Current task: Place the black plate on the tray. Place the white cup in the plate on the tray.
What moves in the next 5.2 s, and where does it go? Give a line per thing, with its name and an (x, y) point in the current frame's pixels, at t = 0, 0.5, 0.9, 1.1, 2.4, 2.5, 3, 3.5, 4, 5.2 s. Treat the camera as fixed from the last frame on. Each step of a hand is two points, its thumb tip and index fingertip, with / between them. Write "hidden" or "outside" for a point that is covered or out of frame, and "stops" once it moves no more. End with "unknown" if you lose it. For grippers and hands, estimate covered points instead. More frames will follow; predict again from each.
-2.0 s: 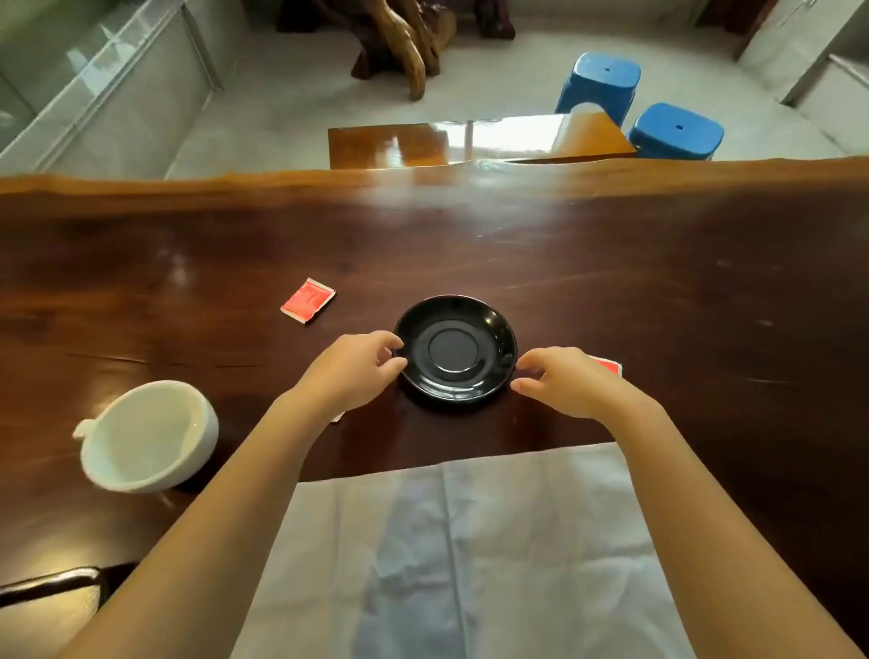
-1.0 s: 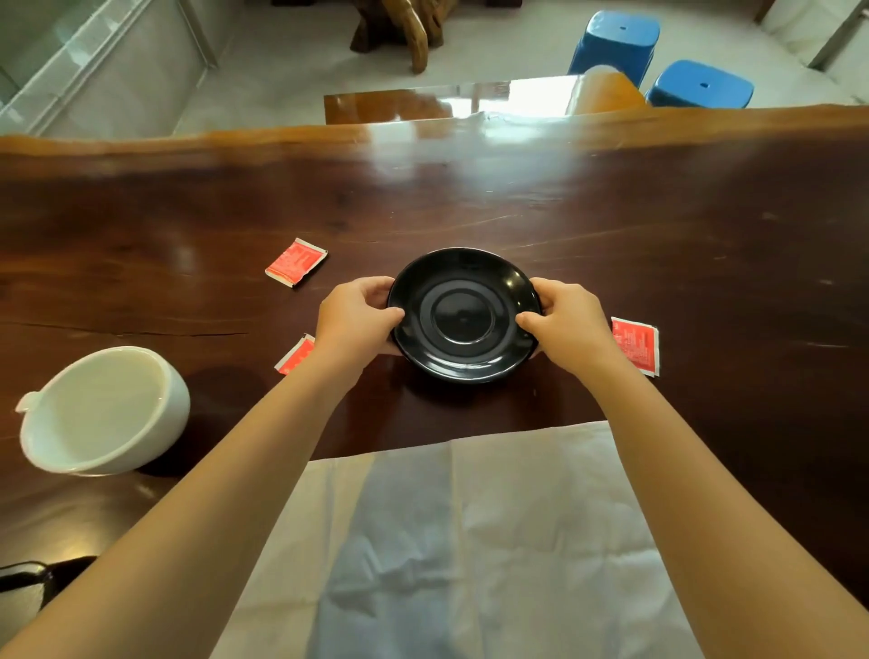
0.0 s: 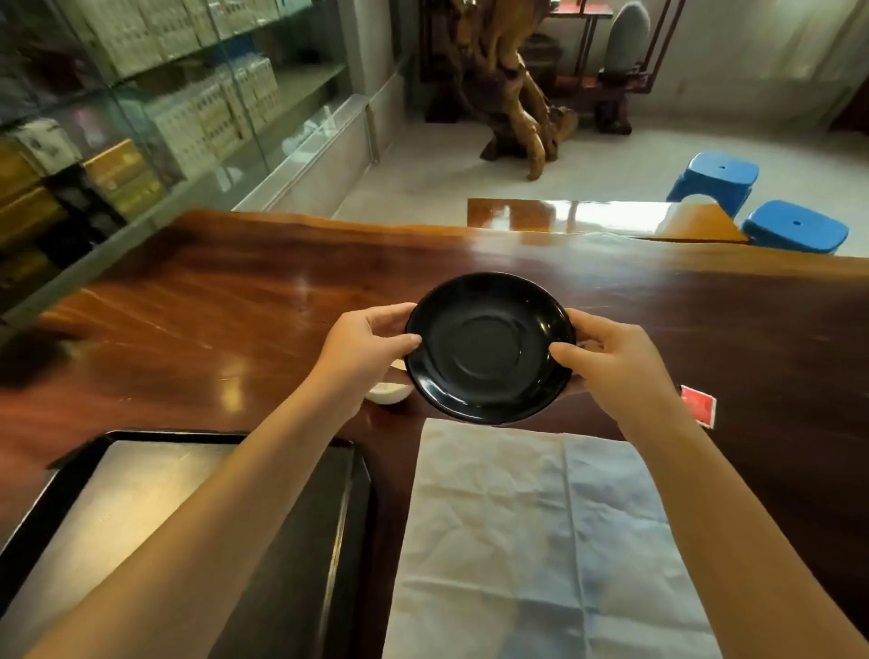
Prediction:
black plate: (489, 348) (199, 471) (134, 509) (142, 513) stops
white cup: (388, 386) (388, 386) (388, 386) (388, 386) (388, 386) (388, 386) (388, 386) (390, 370) (360, 366) (119, 507)
left hand: (420, 339)/(427, 304) (129, 469)/(140, 443) (69, 513)/(67, 491) (81, 522)/(92, 498) (262, 490)/(281, 473) (280, 478)/(296, 462) (337, 396)/(337, 364) (352, 366)/(361, 355) (315, 361)/(322, 351) (64, 517)/(75, 492)
right hand: (553, 351)/(533, 320) (263, 464)/(259, 424) (197, 501)/(199, 461) (202, 502)/(197, 467) (333, 489)/(353, 470) (356, 482)/(376, 462) (398, 422)/(420, 390) (387, 404)/(410, 365) (348, 401)/(378, 353) (95, 567)/(145, 482)

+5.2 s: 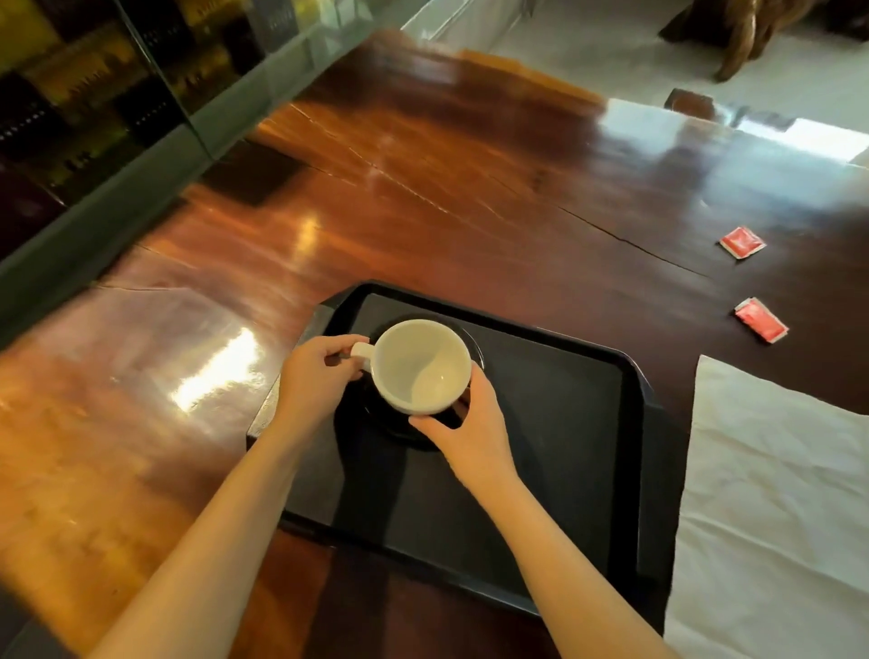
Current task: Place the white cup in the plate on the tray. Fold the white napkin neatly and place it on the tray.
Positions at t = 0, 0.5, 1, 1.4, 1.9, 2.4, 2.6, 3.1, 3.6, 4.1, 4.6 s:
white cloth napkin: (781, 523) (781, 523) (781, 523) (781, 523) (781, 523) (781, 523) (781, 523) (781, 523) (781, 523) (776, 557) (799, 580)
left hand: (357, 359)/(371, 339) (363, 347)/(371, 331) (367, 340)/(374, 324) (367, 341)/(375, 325) (362, 346)/(375, 321) (351, 296)/(369, 274) (472, 263)/(485, 250) (832, 421)/(821, 406) (813, 647)/(789, 581) (795, 656)/(782, 581) outside/(841, 593)
right hand: (408, 420)/(449, 349) (404, 415)/(449, 348) (409, 411)/(453, 346) (406, 412)/(457, 347) (402, 413)/(462, 354) (492, 405)/(511, 367) (584, 400)/(598, 370) outside outside outside outside

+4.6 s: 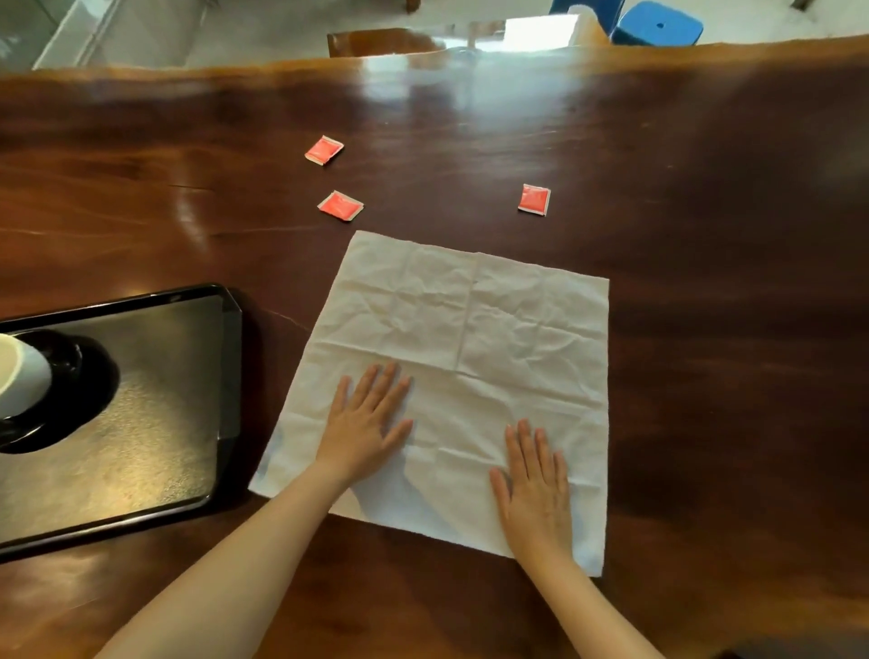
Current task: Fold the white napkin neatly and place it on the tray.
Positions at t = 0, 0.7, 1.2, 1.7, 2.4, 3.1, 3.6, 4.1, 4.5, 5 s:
white cloth napkin: (455, 378) (455, 394) (441, 401) (429, 396) (448, 395) (447, 371) (469, 278) (480, 238) (462, 360) (462, 363)
left hand: (409, 421)/(404, 372) (376, 368)/(359, 332) (418, 383)/(400, 347) (371, 441)/(351, 401) (387, 411)/(371, 388) (310, 428)/(314, 422) (293, 276)/(294, 277) (263, 240)/(276, 231) (329, 448)/(332, 432) (330, 357)/(320, 364)
right hand: (493, 469)/(515, 425) (528, 405)/(544, 366) (537, 469)/(576, 441) (502, 387)/(512, 346) (543, 401)/(548, 362) (575, 314)/(576, 313) (655, 198)/(659, 198) (681, 239)/(684, 239) (630, 395)/(616, 387) (601, 366)/(615, 366)

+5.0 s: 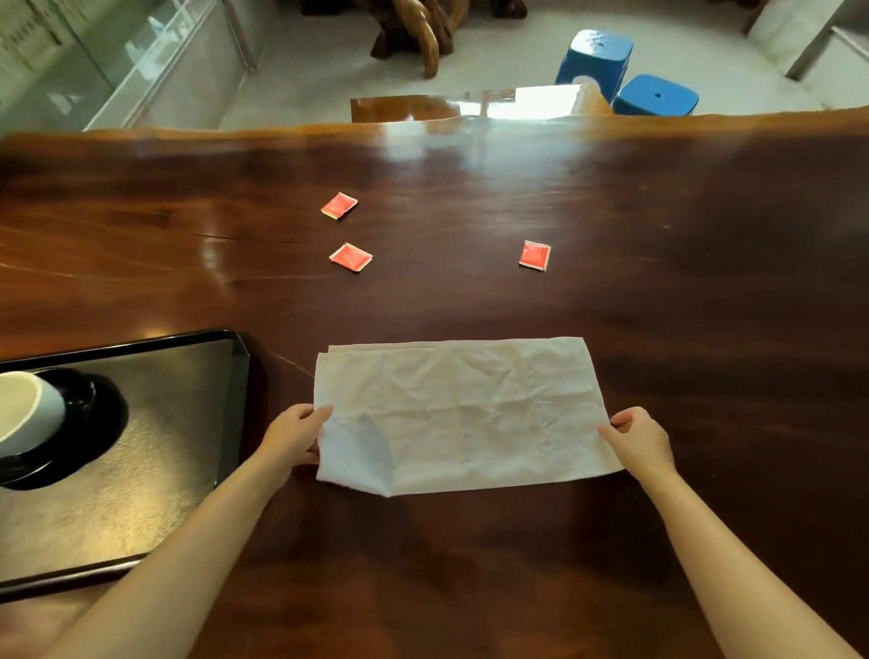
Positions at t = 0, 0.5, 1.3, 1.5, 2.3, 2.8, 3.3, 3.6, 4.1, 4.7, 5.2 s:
white cloth napkin: (462, 413) (460, 412) (461, 408) (463, 408) (463, 406) (463, 406) (464, 407) (463, 402) (459, 346) (451, 327) (450, 350)
left hand: (331, 404)/(321, 409) (355, 354)/(352, 353) (349, 333)/(341, 357) (350, 338)/(352, 337) (403, 377)/(395, 351) (375, 369)/(356, 340) (364, 471)/(372, 442) (319, 465)/(344, 436) (298, 330)/(293, 332) (316, 263)/(329, 256) (296, 380)/(324, 354)
right hand: (600, 422)/(614, 422) (539, 365)/(552, 336) (561, 366)/(582, 341) (555, 348)/(558, 330) (416, 381)/(418, 351) (558, 362)/(571, 334) (536, 489)/(525, 444) (566, 492)/(550, 454) (624, 339)/(630, 338) (597, 284)/(588, 280) (584, 395)/(568, 374)

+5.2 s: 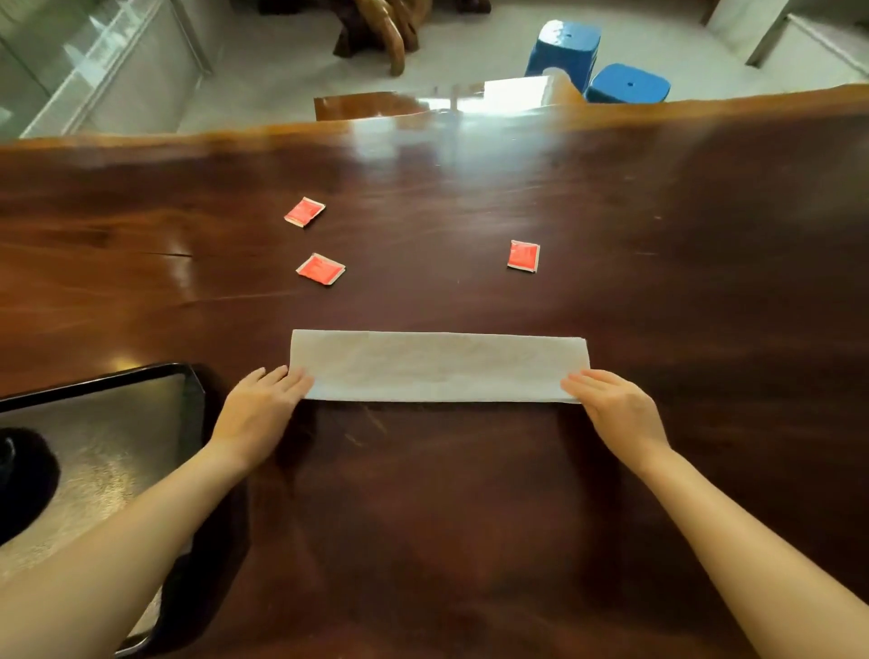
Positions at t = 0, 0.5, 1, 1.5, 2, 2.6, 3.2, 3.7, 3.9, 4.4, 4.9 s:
white cloth napkin: (439, 367) (442, 370) (442, 370) (449, 368) (478, 227) (480, 96) (465, 465) (457, 432) (461, 428) (461, 422) (465, 419)
left hand: (263, 415)/(294, 383) (354, 356)/(367, 319) (349, 351)/(327, 323) (347, 351)/(326, 322) (512, 78)/(507, 90) (453, 3)/outside (442, 496)/(450, 482) (419, 363)/(410, 332) (437, 420)/(432, 383) (474, 463)/(442, 423) (475, 486)/(466, 446)
right hand: (590, 408)/(570, 386) (484, 368)/(481, 330) (523, 360)/(540, 328) (558, 343)/(570, 342) (506, 85)/(516, 82) (547, 4)/(563, 9) (507, 484)/(502, 477) (473, 358)/(471, 357) (477, 357)/(475, 353) (446, 389)/(432, 354) (463, 356)/(467, 337)

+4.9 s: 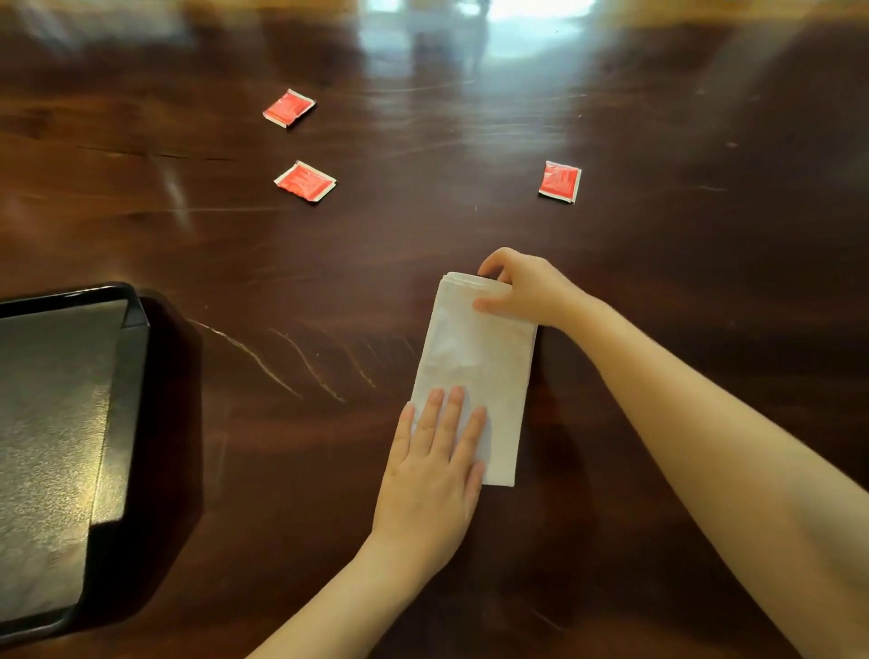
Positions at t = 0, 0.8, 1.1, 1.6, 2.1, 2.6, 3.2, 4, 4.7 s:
white cloth napkin: (471, 376) (465, 422) (467, 422) (471, 421) (474, 424) (478, 425) (473, 422) (413, 342) outside
left hand: (478, 458)/(470, 409) (403, 434)/(407, 411) (431, 426)/(406, 387) (423, 433)/(423, 404) (450, 401)/(456, 361) (460, 415)/(444, 361) (448, 403)/(407, 355) (367, 301)/(361, 293) outside
right hand: (474, 300)/(481, 277) (482, 448)/(463, 429) (464, 481)/(464, 443) (500, 483)/(512, 445) (497, 490)/(502, 459) (496, 419)/(511, 369) (483, 427)/(518, 370) (478, 283)/(443, 327) outside

